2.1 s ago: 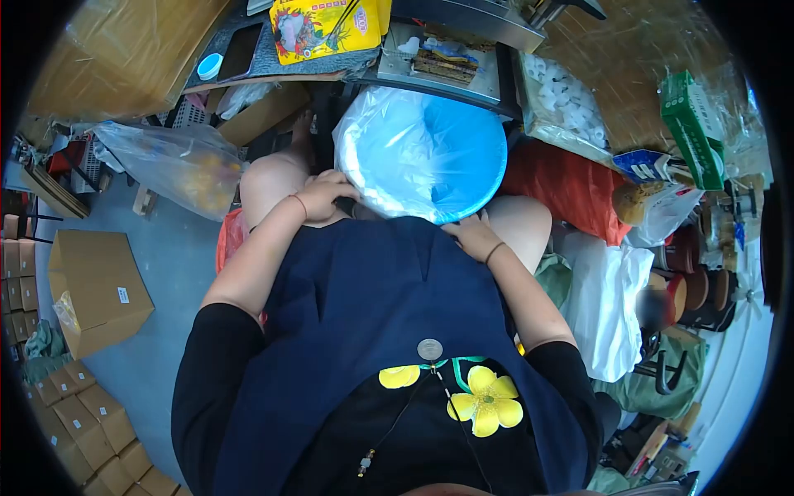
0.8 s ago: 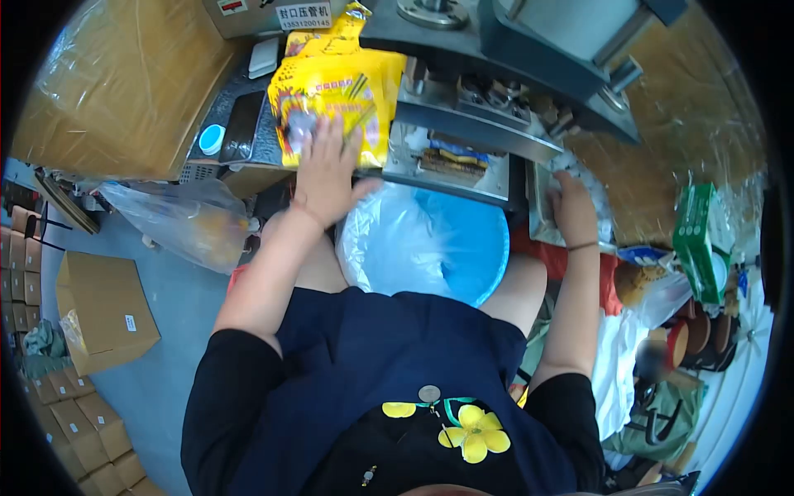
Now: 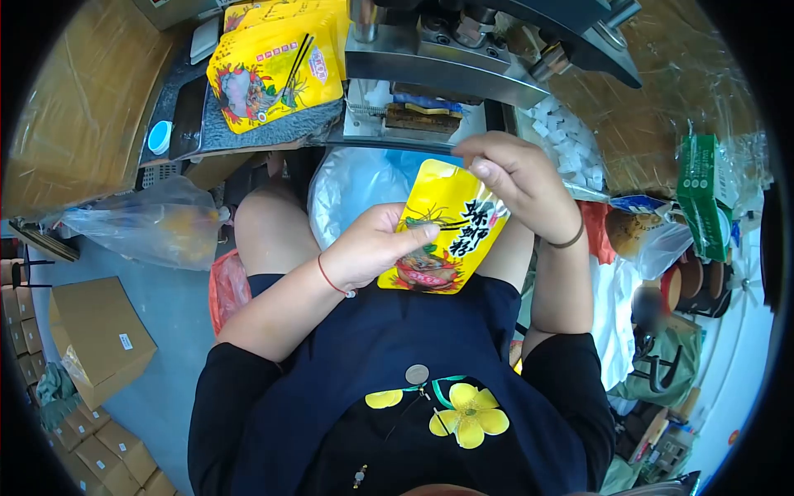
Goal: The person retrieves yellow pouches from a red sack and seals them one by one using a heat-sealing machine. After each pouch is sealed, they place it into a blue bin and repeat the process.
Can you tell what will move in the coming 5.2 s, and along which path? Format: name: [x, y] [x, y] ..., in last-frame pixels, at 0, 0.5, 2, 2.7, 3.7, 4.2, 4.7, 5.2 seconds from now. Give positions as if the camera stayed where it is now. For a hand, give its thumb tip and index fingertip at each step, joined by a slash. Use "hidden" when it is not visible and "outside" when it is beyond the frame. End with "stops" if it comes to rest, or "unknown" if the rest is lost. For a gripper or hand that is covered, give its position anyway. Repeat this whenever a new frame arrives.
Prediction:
yellow printed pouch: [444, 228] [422, 167] [393, 192] hidden hidden hidden hidden hidden
yellow printed pouch: [273, 82] [273, 82] [450, 225] [414, 180] [394, 204] stops
yellow printed pouch: hidden hidden [259, 80] [259, 80] [260, 96] [287, 126] [384, 174] [390, 185]
left hand: [434, 227]/[447, 221] [419, 163]/[428, 147] [441, 231]/[454, 221] [414, 183]/[425, 175] [278, 135]/[253, 99] [286, 158]/[282, 128] [367, 173]/[376, 161] [374, 176]/[385, 162]
right hand: [482, 157]/[477, 148] [530, 135]/[537, 123] [487, 154]/[478, 150] [538, 146]/[542, 132] [442, 118]/[444, 112] [475, 191]/[476, 189] [467, 232]/[469, 227] [463, 245]/[466, 243]

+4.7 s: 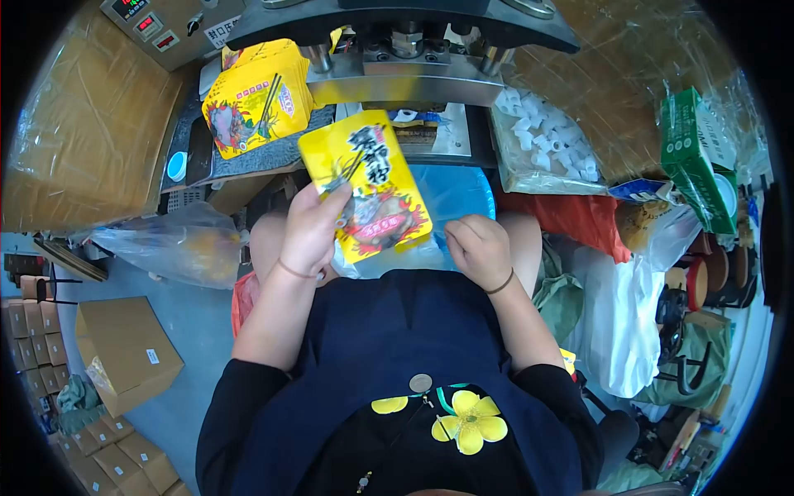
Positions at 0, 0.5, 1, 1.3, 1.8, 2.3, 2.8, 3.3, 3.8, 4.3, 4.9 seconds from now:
clear plastic bag of pouches: [176, 246] [176, 246] [176, 246] [176, 246] [176, 246] [176, 246] [173, 247] [177, 249] [192, 260] [194, 254] [185, 258]
yellow printed pouch: [365, 186] [369, 195] [422, 189] [310, 194] [266, 117] [259, 114] stops
white plastic spout: hidden hidden hidden hidden hidden hidden hidden hidden hidden [483, 136] [527, 200]
left hand: [346, 186]/[356, 175] [349, 187]/[360, 175] [407, 181]/[416, 170] [293, 200]/[300, 182] [298, 156]/[277, 119] [203, 247]/[189, 236] [189, 268]/[190, 267] [187, 268]/[180, 269] [218, 257]/[219, 258] [218, 259]/[219, 261] [201, 261]/[196, 262]
right hand: [453, 235]/[453, 230] [454, 250]/[456, 247] [450, 254]/[452, 250] [481, 212]/[484, 207] [488, 137]/[483, 126] [481, 115]/[480, 108] [484, 119]/[489, 115] [475, 142]/[477, 121] [475, 142]/[489, 134] [477, 144]/[489, 134] [524, 207]/[541, 188]

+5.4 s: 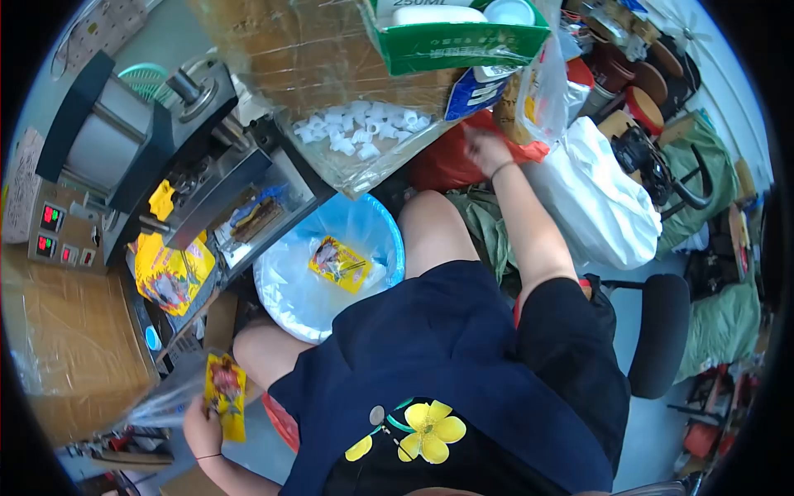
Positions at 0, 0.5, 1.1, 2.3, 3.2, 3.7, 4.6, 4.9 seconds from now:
yellow printed pouch: [171, 273] [171, 273] [216, 272] [267, 259] hidden hidden hidden hidden
yellow printed pouch: [226, 396] [299, 276] [299, 276] hidden hidden hidden hidden hidden
yellow printed pouch: hidden hidden [166, 278] [166, 278] [272, 290] [257, 260] hidden hidden
yellow printed pouch: hidden hidden hidden hidden [162, 284] [162, 284] [269, 276] [301, 274]
white plastic spout: hidden hidden hidden hidden hidden hidden [232, 249] [258, 233]
left hand: [211, 411]/[209, 401] [288, 327]/[265, 295] [218, 300]/[214, 294] [249, 262]/[248, 244] [270, 292]/[286, 280] [256, 261]/[261, 245] [262, 287]/[273, 278] [287, 282]/[301, 273]
right hand: [470, 127]/[468, 127] [422, 193]/[419, 188] [325, 150]/[327, 139] [342, 164]/[341, 153] [249, 246]/[250, 241] [342, 154]/[335, 143] [233, 249]/[237, 241] [250, 235]/[256, 229]

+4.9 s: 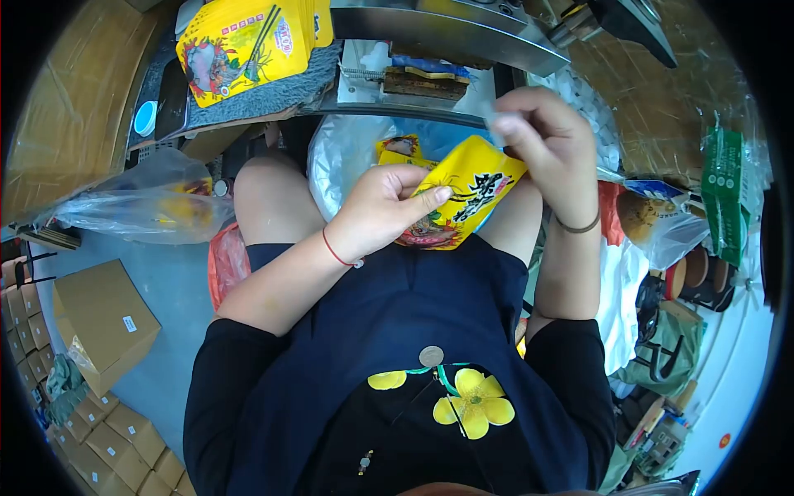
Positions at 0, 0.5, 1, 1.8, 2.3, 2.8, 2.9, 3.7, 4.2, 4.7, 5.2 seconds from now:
yellow printed pouch: [459, 195] [431, 154] [422, 134] hidden hidden hidden hidden hidden hidden hidden hidden
yellow printed pouch: [242, 53] [242, 53] [242, 69] [446, 191] [428, 143] [428, 143] [428, 143] hidden hidden hidden hidden
yellow printed pouch: hidden hidden hidden [239, 55] [239, 55] [377, 136] [414, 160] [424, 144] [424, 144] hidden hidden
yellow printed pouch: hidden hidden hidden hidden hidden [240, 56] [240, 56] [240, 56] [383, 138] [446, 187] [420, 140]
white plastic spout: [499, 129] [441, 73] hidden hidden hidden hidden hidden hidden hidden hidden hidden
white plastic spout: hidden hidden [561, 114] [474, 119] hidden hidden hidden hidden hidden hidden hidden
white plastic spout: hidden hidden hidden hidden hidden [464, 126] [440, 90] hidden hidden hidden hidden
white plastic spout: hidden hidden hidden hidden hidden hidden hidden [555, 127] [465, 124] [471, 112] [453, 95]
left hand: [446, 194]/[452, 190] [425, 168]/[437, 146] [288, 88]/[270, 55] [440, 200]/[454, 185] [349, 86]/[325, 63] [368, 151]/[366, 150] [401, 168]/[400, 167] [352, 79]/[336, 52] [368, 156]/[365, 154] [441, 195]/[455, 180] [300, 69]/[265, 38]
right hand: [494, 124]/[492, 120] [546, 109]/[541, 91] [561, 114]/[563, 101] [543, 115]/[545, 102] [554, 108]/[559, 98] [471, 121]/[471, 114] [461, 111]/[465, 99] [551, 125]/[557, 110] [466, 130]/[471, 116] [536, 111]/[532, 91] [571, 133]/[571, 117]

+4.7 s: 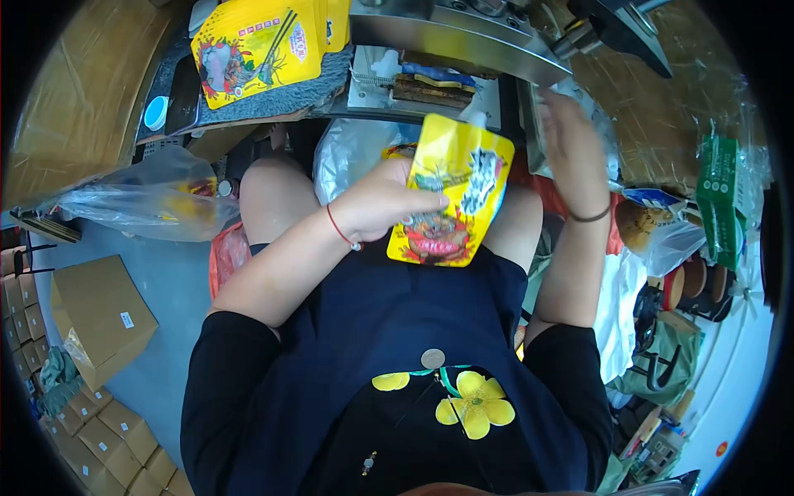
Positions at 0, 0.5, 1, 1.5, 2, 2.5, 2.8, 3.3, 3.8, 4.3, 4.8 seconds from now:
yellow printed pouch: [452, 191] [427, 145] [427, 145] hidden hidden hidden hidden hidden hidden hidden hidden
yellow printed pouch: [256, 57] [254, 57] [409, 142] [437, 166] [428, 142] hidden hidden hidden hidden hidden hidden
yellow printed pouch: hidden hidden [255, 53] [255, 53] [262, 67] [438, 177] [452, 205] [433, 151] [433, 151] hidden hidden
yellow printed pouch: hidden hidden hidden hidden hidden [254, 53] [254, 53] [254, 53] [407, 140] [442, 177] [431, 146]
white plastic spout: [478, 119] [461, 102] [445, 86] hidden hidden hidden hidden hidden hidden hidden hidden
white plastic spout: hidden [573, 136] [472, 115] [456, 92] hidden hidden hidden hidden hidden hidden hidden
white plastic spout: hidden hidden hidden hidden hidden [454, 112] [480, 128] hidden hidden hidden hidden
white plastic spout: hidden hidden hidden hidden hidden hidden hidden hidden [489, 120] [461, 100] hidden
left hand: [447, 198]/[460, 185] [314, 72]/[282, 40] [393, 158]/[393, 151] [436, 167]/[448, 153] [297, 94]/[282, 60] [418, 180]/[418, 178] [445, 207]/[461, 192] [330, 74]/[304, 48] [389, 165]/[385, 162] [444, 184]/[456, 166] [303, 73]/[274, 43]
right hand: [538, 120]/[535, 101] [572, 142]/[572, 127] [468, 129]/[474, 115] [552, 116]/[549, 97] [565, 118]/[567, 101] [486, 117]/[481, 109] [532, 128]/[523, 111] [563, 126]/[567, 115] [482, 126]/[483, 115] [552, 112]/[553, 96] [562, 120]/[566, 107]

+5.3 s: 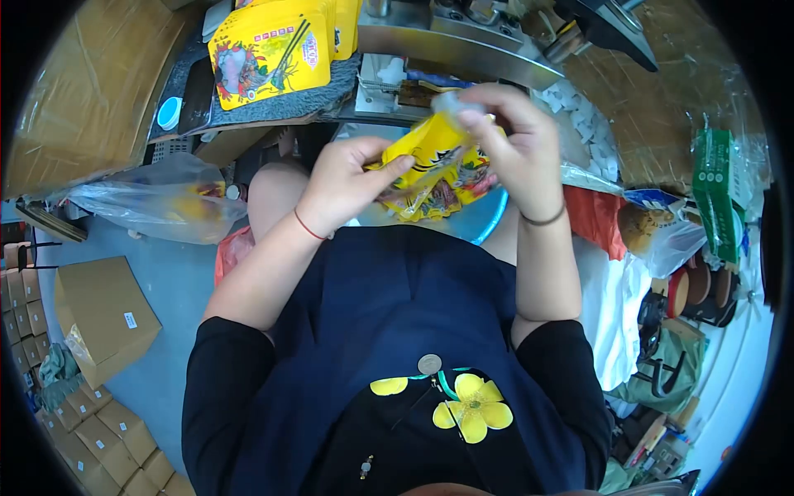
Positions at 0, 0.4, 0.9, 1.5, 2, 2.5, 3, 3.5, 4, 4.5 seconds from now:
yellow printed pouch: [424, 151] [446, 173] [431, 147] hidden hidden hidden hidden hidden hidden hidden
yellow printed pouch: [269, 62] [269, 62] [275, 69] [441, 187] [431, 145] [431, 148] hidden hidden hidden hidden
yellow printed pouch: hidden hidden hidden [273, 65] [273, 65] [321, 102] [439, 193] [462, 208] [431, 146] [432, 149]
yellow printed pouch: hidden hidden hidden hidden hidden [274, 64] [274, 64] [274, 64] [274, 64] [330, 103]
left hand: [407, 162]/[407, 161] [442, 183]/[455, 166] [317, 90]/[304, 63] [439, 183]/[447, 181] [432, 136]/[443, 123] [307, 120]/[311, 106] [442, 190]/[448, 188] [461, 201]/[471, 200] [434, 131]/[444, 124] [320, 132]/[317, 113]
right hand: [475, 114]/[468, 111] [541, 117]/[542, 101] [561, 122]/[563, 110] [479, 125]/[476, 126] [545, 124]/[547, 109] [557, 118]/[563, 106] [462, 134]/[471, 122] [501, 131]/[497, 126] [553, 122]/[556, 111] [542, 137]/[544, 126]

